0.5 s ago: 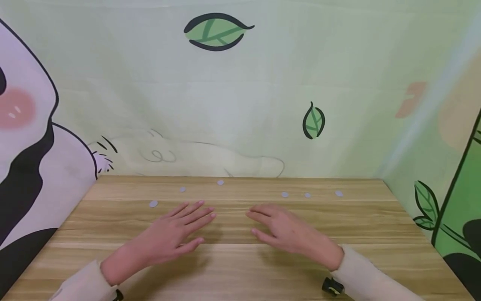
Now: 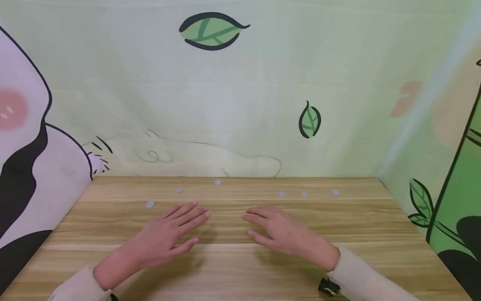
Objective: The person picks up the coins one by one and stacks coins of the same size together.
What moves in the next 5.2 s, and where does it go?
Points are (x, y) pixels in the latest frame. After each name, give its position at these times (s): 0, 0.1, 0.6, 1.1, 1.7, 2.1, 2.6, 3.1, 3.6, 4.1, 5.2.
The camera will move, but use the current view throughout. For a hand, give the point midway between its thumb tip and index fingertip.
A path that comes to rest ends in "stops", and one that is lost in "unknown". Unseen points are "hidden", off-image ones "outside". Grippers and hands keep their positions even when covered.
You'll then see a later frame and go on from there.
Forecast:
left hand: (204, 220) (205, 221) (203, 221) (199, 220) (195, 219) (191, 219) (188, 218) (183, 219) (177, 218) (173, 217) (162, 217)
right hand: (243, 218) (244, 218) (242, 218) (241, 219) (238, 219) (235, 219) (231, 219) (223, 220) (215, 223) (209, 220) (201, 217)

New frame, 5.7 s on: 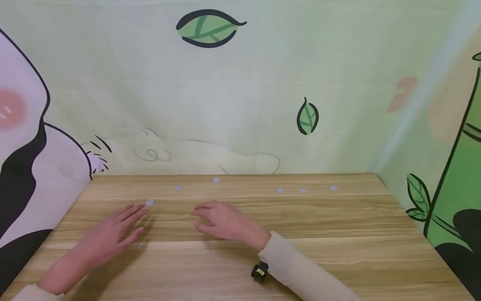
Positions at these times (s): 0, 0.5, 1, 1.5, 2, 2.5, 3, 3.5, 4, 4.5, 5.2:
large silver coin: (150, 202) (150, 202) (150, 202) (150, 202) (150, 202) (150, 202) (149, 203) (149, 203) (149, 202) (152, 203) (168, 206)
left hand: (152, 213) (144, 208) (141, 205) (143, 202) (144, 200) (144, 198) (151, 199) (152, 199) (152, 198) (157, 200) (171, 202)
right hand: (194, 213) (187, 209) (179, 207) (169, 202) (161, 196) (156, 196) (156, 197) (155, 197) (155, 197) (158, 198) (172, 200)

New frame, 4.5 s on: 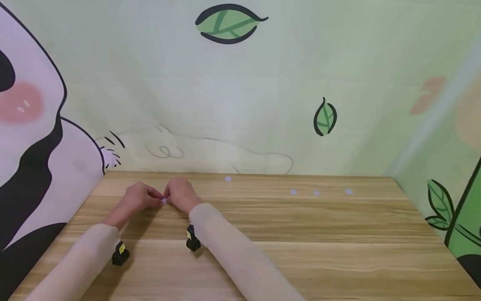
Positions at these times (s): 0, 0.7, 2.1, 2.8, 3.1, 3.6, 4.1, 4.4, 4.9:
large silver coin: (164, 201) (180, 204) (194, 207) (208, 209) (217, 210) (229, 212) (240, 213) (241, 213) (244, 214)
left hand: (168, 197) (182, 199) (195, 203) (208, 205) (216, 206) (227, 207) (238, 208) (238, 209) (242, 209)
right hand: (169, 195) (183, 198) (196, 201) (209, 203) (217, 203) (228, 206) (239, 207) (239, 207) (243, 208)

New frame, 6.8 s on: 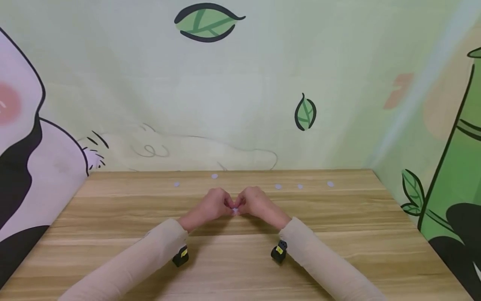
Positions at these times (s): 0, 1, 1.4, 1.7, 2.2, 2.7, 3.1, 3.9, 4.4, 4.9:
large silver coin: (235, 211) (239, 214) (244, 217) (248, 219) (249, 220) (251, 219) (257, 218) (274, 217) stops
left hand: (233, 207) (234, 209) (238, 212) (244, 215) (244, 215) (246, 214) (252, 214) (267, 212) stops
right hand: (233, 206) (238, 208) (242, 211) (246, 214) (247, 214) (250, 214) (256, 213) (270, 212) stops

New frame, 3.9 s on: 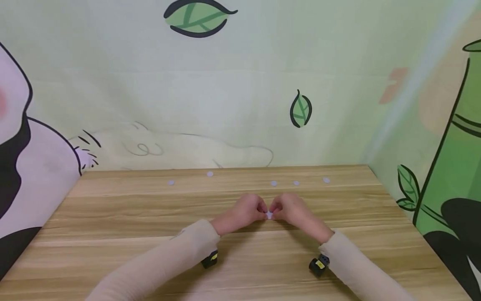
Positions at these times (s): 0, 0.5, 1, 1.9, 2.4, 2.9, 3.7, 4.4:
left hand: (263, 210) (264, 211) (264, 210) (272, 209) stops
right hand: (266, 209) (266, 209) (267, 209) (273, 207) (278, 202) (302, 177) (309, 172) (316, 170)

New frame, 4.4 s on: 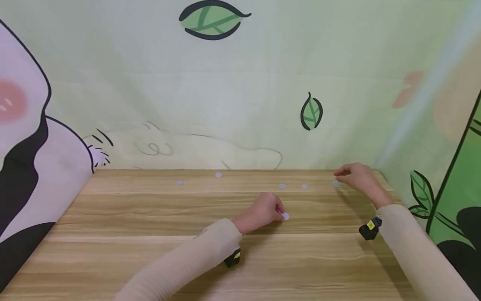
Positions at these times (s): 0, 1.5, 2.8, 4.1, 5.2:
large silver coin: (336, 184) (336, 186) (334, 185) (325, 190) (310, 198)
right hand: (325, 174) (326, 181) (325, 185) (315, 188) (302, 196)

